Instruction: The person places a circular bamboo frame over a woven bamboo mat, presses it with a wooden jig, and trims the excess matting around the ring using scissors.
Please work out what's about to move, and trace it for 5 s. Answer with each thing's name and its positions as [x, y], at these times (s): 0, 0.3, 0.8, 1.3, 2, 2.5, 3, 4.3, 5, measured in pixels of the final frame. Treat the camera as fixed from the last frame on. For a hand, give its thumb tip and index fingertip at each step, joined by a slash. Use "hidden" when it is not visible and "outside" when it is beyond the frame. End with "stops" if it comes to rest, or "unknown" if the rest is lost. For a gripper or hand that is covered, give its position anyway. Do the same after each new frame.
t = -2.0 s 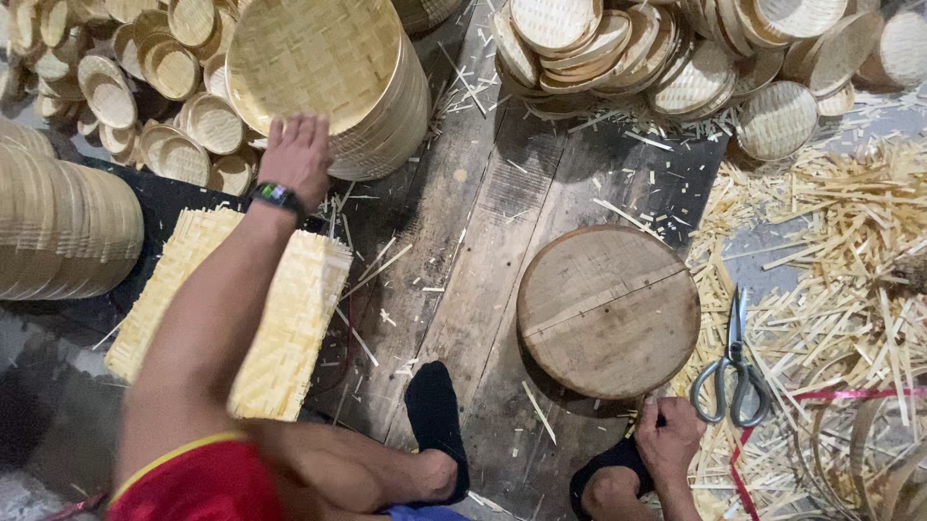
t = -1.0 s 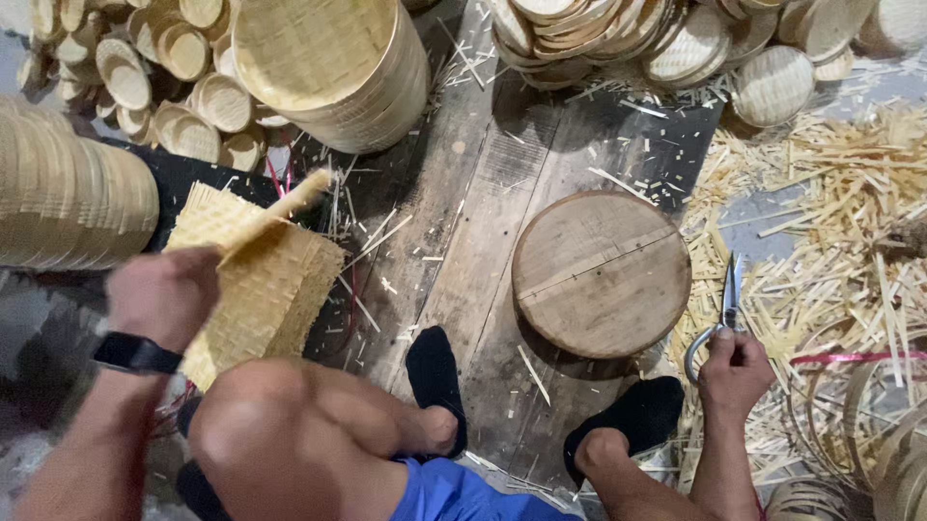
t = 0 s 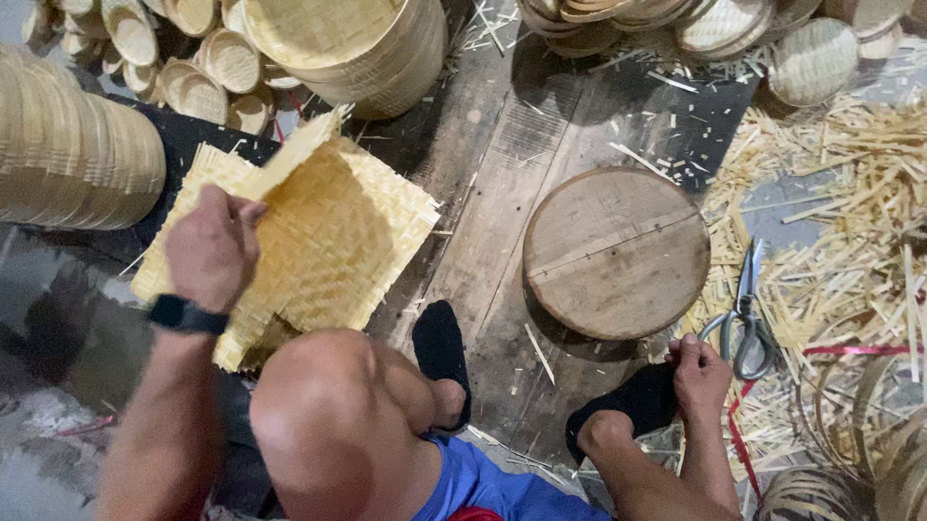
square woven bamboo mat: [282, 162] [497, 173] [620, 262] [621, 254] [678, 280] [613, 254] [590, 252] [625, 256] [625, 256]
square woven bamboo mat: [327, 243] [337, 221] stops
thin bamboo hoop: hidden hidden hidden hidden hidden hidden hidden [716, 281] [661, 336]
left hand: [262, 200]/[241, 210] [450, 272]/[421, 264] [565, 325]/[570, 322] [534, 230]/[521, 225] [630, 330]/[635, 326] [527, 234]/[515, 219] [524, 233]/[508, 217] [559, 172]/[583, 200] [579, 276]/[550, 302]
right hand: [690, 337]/[673, 347] [699, 333]/[678, 340] [689, 312]/[691, 309] [699, 304]/[744, 301] [602, 296]/[625, 261] [597, 293]/[623, 256] outside outside/[911, 273] [793, 304]/[794, 342]

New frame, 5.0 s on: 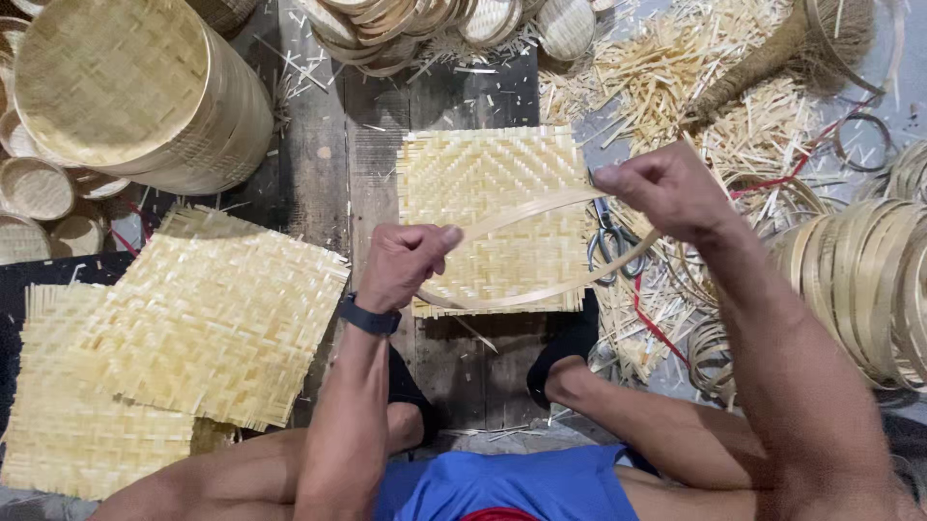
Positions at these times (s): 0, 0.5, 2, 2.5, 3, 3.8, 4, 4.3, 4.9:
thin bamboo hoop: [533, 249] [490, 152] [509, 251] [506, 249] [490, 193] [484, 211] stops
left hand: [453, 233]/[442, 267] [360, 198]/[382, 222] [419, 189]/[419, 215] [409, 176]/[418, 205] [377, 202]/[393, 196] [403, 222]/[398, 213] [404, 220]/[399, 214] [407, 221]/[403, 218] [408, 227]/[401, 222]
right hand: [601, 180]/[616, 208] [629, 145]/[596, 155] [589, 167]/[600, 200] [594, 173]/[604, 210] [588, 184]/[587, 181] [563, 209]/[569, 204] [562, 209]/[570, 202] [564, 211]/[569, 206] [566, 214]/[571, 212]

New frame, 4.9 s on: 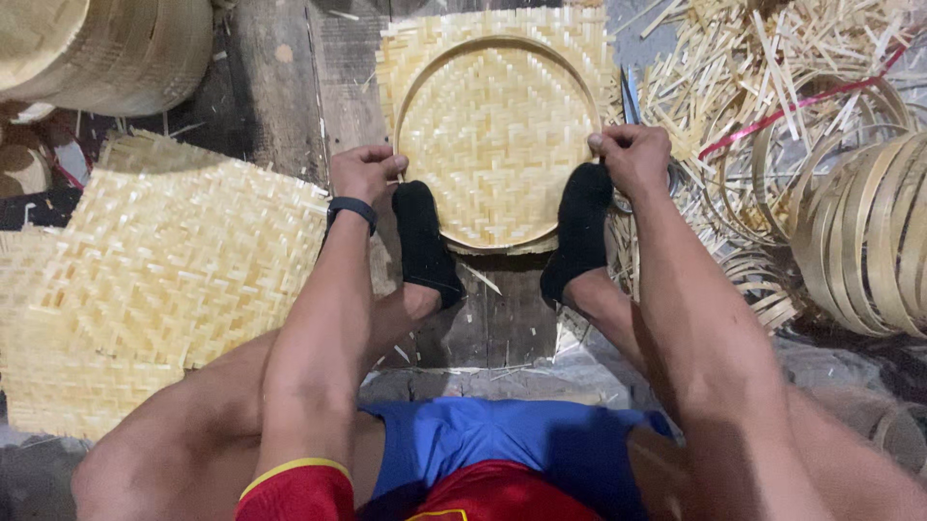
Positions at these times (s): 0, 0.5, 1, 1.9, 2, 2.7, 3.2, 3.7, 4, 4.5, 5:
square woven bamboo mat: [495, 133] [497, 125] [492, 133] [483, 159] [482, 155] [470, 165] [487, 138] [477, 169] [502, 128] [486, 184] [470, 184]
thin bamboo hoop: [497, 142] [500, 140] [491, 143] [485, 160] [483, 157] [471, 168] [487, 140] [477, 171] [502, 128] [486, 184] [470, 184]
round wooden jig: hidden hidden hidden hidden hidden hidden hidden [477, 173] [503, 141] [485, 182] [470, 184]
large metal scissors: [634, 123] [634, 123] [634, 123] [634, 123] [634, 123] [634, 123] [634, 123] [634, 123] [634, 123] [634, 123] [611, 166]
left hand: [403, 159]/[395, 153] [475, 66]/[462, 33] [481, 33]/[482, 33] [486, 36]/[467, 67] [481, 33]/[468, 61] [396, 77]/[396, 83] [352, 129]/[345, 135] [367, 139]/[392, 154] [371, 114]/[386, 117] [387, 141]/[375, 141] [532, 175]/[488, 112]
right hand: [597, 139]/[604, 136] [447, 247]/[450, 185] [497, 106]/[500, 55] [561, 60]/[554, 83] [559, 60]/[552, 84] [558, 79]/[553, 96] [819, 54]/[837, 79] [580, 131]/[555, 148] [645, 114]/[605, 116] [598, 167]/[583, 183] [604, 220]/[617, 207]

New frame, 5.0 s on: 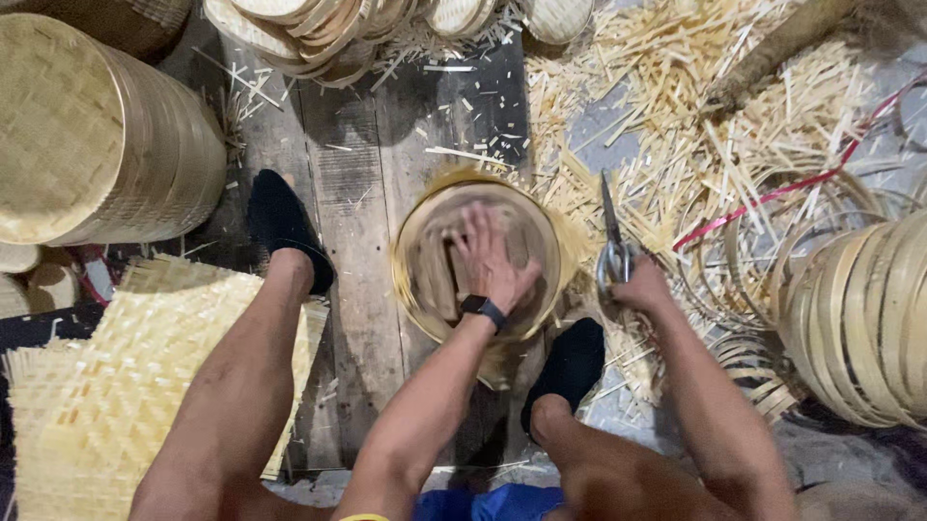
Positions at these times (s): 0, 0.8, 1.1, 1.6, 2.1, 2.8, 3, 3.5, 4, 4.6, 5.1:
square woven bamboo mat: [478, 263] [465, 258] [464, 262] [464, 262] [463, 267] [468, 271] [465, 272] stops
thin bamboo hoop: [478, 263] [465, 258] [464, 262] [464, 262] [463, 267] [468, 271] [465, 272] stops
round wooden jig: [478, 263] [465, 258] [464, 260] [464, 261] [464, 267] [468, 270] [465, 271] stops
large metal scissors: [614, 246] [582, 246] [569, 232] [577, 232] [569, 231] [564, 225] [560, 228] [559, 227] [556, 224] [566, 253] [568, 235]
left hand: [534, 260]/[488, 205] [513, 297]/[513, 237] [503, 305]/[517, 246] [496, 318]/[518, 270] [519, 305]/[487, 250] [499, 337]/[498, 273] [486, 340]/[495, 278] [473, 337]/[495, 287] [510, 288]/[481, 228] [511, 300]/[494, 236] [496, 313]/[499, 246]
right hand: [615, 293]/[628, 278] [590, 262]/[611, 256] [582, 247]/[602, 246] [596, 249]/[606, 238] [581, 247]/[602, 245] [571, 246]/[600, 239] [582, 241]/[599, 235] [582, 244]/[594, 235] [580, 241]/[593, 233] [567, 272]/[597, 269] [577, 254]/[603, 250]

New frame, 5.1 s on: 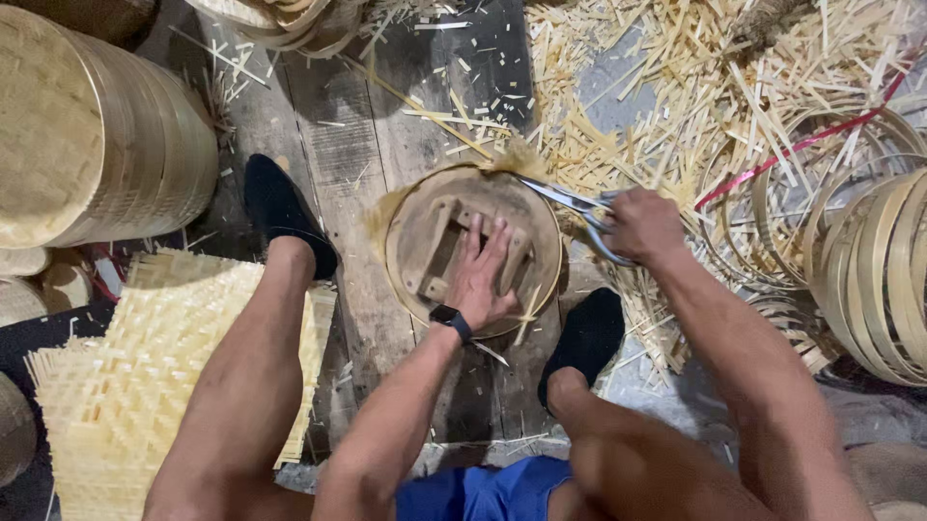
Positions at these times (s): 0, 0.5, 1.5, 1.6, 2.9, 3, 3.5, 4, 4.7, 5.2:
large metal scissors: [582, 207] [584, 209] [584, 208] [587, 209] [576, 210] [581, 214] [581, 215] [578, 202] [637, 182] [637, 182]
left hand: [509, 294]/[507, 225] [496, 303]/[511, 242] [529, 287]/[492, 229] [527, 296]/[495, 234] [476, 318]/[508, 275] [474, 321]/[509, 278] [487, 320]/[513, 277] [479, 307]/[498, 294] [509, 175]/[504, 171] [495, 167]/[485, 169]
right hand: [593, 226]/[621, 219] [602, 227]/[621, 222] [599, 224]/[626, 224] [604, 227]/[641, 227] [600, 232]/[621, 218] [605, 240]/[623, 220] [603, 242]/[619, 228] [598, 209]/[615, 208] [552, 251]/[558, 248] [553, 250]/[560, 254]

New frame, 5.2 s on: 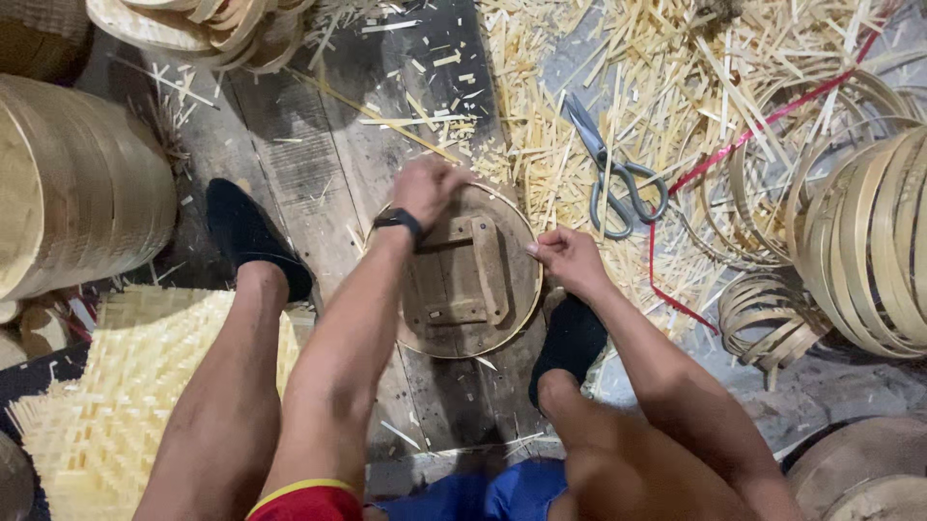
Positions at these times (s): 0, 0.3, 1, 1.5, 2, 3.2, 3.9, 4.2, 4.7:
square woven bamboo mat: [456, 269] [450, 270] [452, 268] [459, 225] [452, 230] [353, 181] [435, 226] [440, 170] outside
thin bamboo hoop: [456, 269] [450, 270] [452, 268] [459, 225] [452, 230] [353, 181] [435, 226] [440, 170] outside
round wooden jig: [456, 271] [448, 274] [443, 276] [451, 233] [442, 241] [489, 255] [444, 285] stops
left hand: [460, 171]/[451, 173] [370, 238]/[369, 241] [384, 305]/[388, 308] [439, 305]/[432, 310] [407, 286]/[408, 285] [196, 179]/[236, 230] [564, 246]/[526, 204] [457, 294]/[467, 259] [52, 273]/[46, 238]
right hand: [529, 249]/[537, 252] [526, 276]/[530, 274] [527, 275]/[534, 275] [540, 256]/[544, 257] [523, 251]/[543, 226] [544, 248]/[515, 236] [553, 293]/[560, 301] [559, 289]/[562, 294] [565, 280]/[567, 279]

